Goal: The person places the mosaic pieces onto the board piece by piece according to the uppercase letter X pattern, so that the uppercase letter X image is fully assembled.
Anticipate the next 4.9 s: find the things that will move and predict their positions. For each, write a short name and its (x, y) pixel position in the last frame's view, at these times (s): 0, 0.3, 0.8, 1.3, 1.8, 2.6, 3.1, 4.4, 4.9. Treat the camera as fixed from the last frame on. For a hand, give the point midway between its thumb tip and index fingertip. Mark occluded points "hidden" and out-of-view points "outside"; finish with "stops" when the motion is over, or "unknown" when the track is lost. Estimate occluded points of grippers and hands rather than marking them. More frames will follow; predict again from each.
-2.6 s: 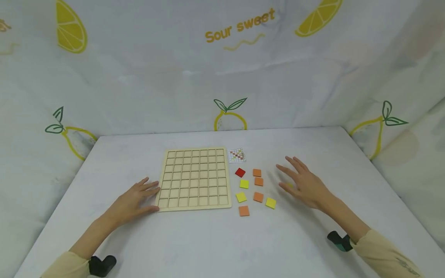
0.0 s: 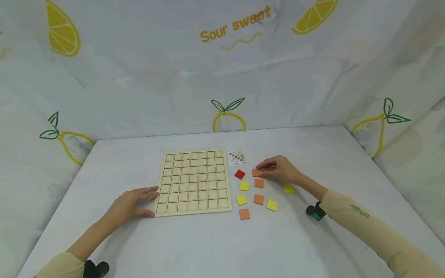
orange square tile: (257, 173) (256, 173) (257, 171) (257, 170) (245, 164) (217, 160) (207, 162) (182, 163) (177, 163)
right hand: (264, 172) (263, 173) (264, 172) (264, 171) (251, 165) (223, 162) (212, 164) (187, 162) (182, 163)

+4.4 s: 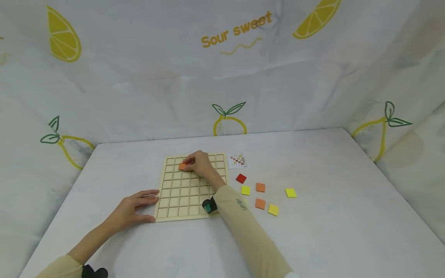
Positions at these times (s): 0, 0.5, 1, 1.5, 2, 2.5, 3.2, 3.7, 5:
right hand: (187, 166) (183, 167) (183, 167) (184, 166) (183, 166) (199, 158) (265, 156) (295, 173) (300, 195)

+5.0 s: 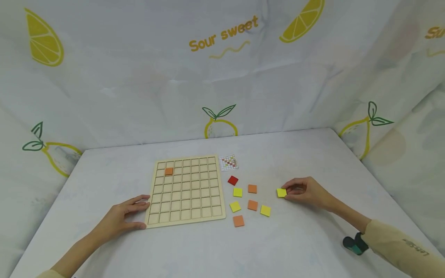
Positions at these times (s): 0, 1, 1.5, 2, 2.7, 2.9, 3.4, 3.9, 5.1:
yellow square tile: (282, 192) (255, 182) (232, 172) (213, 167) (205, 166) stops
right hand: (290, 195) (262, 183) (240, 172) (220, 167) (212, 165) (211, 166) (210, 167) (210, 168) (237, 161)

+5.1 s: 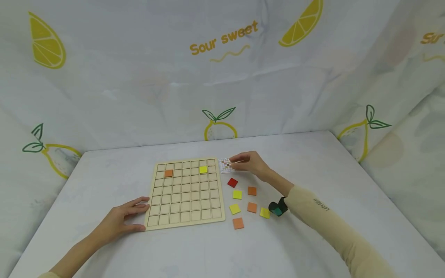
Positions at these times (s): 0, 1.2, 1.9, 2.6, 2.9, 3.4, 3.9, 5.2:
orange square tile: (252, 191) (252, 191) (251, 190) (252, 191) (253, 188) (246, 184) (227, 177) (192, 177)
right hand: (236, 164) (260, 188) (259, 192) (259, 192) (259, 189) (252, 185) (234, 179) (196, 178)

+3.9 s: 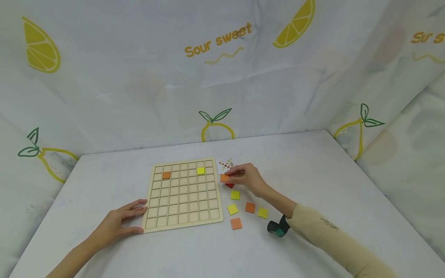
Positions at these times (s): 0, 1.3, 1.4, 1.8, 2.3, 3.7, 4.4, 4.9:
orange square tile: (225, 178) (189, 178) (186, 179) (178, 181) (176, 182) stops
right hand: (231, 179) (193, 179) (191, 179) (183, 181) (181, 181) (189, 179) (245, 177) (269, 191)

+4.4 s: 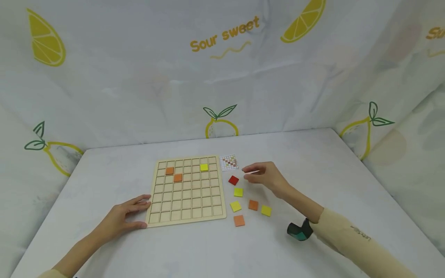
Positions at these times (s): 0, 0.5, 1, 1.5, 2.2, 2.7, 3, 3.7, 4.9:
yellow square tile: (266, 210) (266, 210) (266, 210) (266, 210) (269, 208) (266, 202) (256, 197) (232, 182) (199, 175)
right hand: (249, 174) (273, 189) (272, 208) (270, 212) (276, 210) (272, 204) (262, 199) (237, 185) (204, 175)

